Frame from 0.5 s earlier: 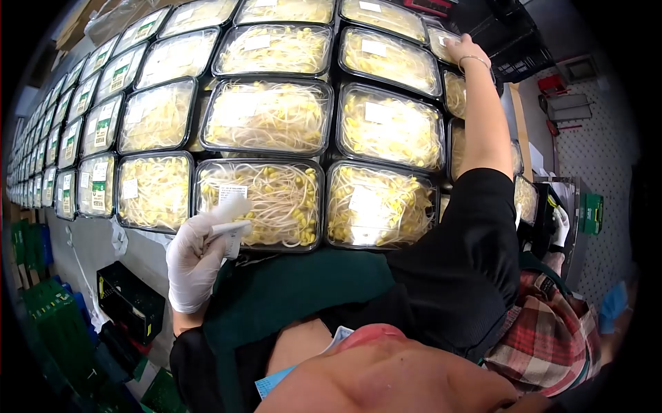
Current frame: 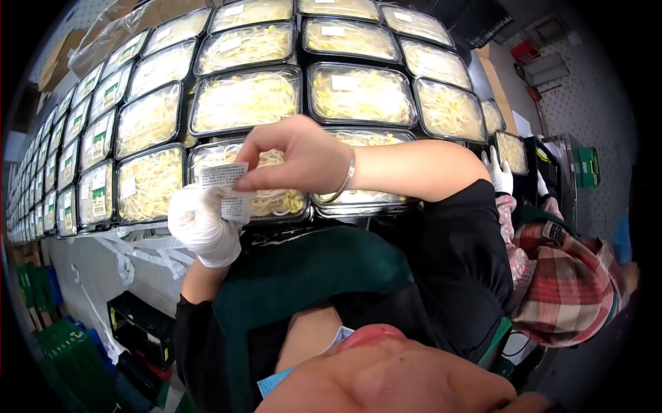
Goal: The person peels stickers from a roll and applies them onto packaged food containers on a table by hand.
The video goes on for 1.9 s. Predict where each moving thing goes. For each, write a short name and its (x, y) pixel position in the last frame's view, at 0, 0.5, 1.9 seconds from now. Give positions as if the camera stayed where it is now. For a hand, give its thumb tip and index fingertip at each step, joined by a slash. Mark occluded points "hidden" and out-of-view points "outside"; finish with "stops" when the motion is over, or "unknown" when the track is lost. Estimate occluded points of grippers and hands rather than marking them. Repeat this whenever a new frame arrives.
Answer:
strip of white stickers: (230, 196) (251, 217) (268, 252)
white printed sticker: (224, 176) (423, 51) (435, 135)
left hand: (214, 187)/(220, 181) (244, 230)/(248, 215) (263, 251)/(266, 245)
right hand: (253, 184)/(239, 160) (419, 51)/(435, 47) (305, 244)/(301, 213)

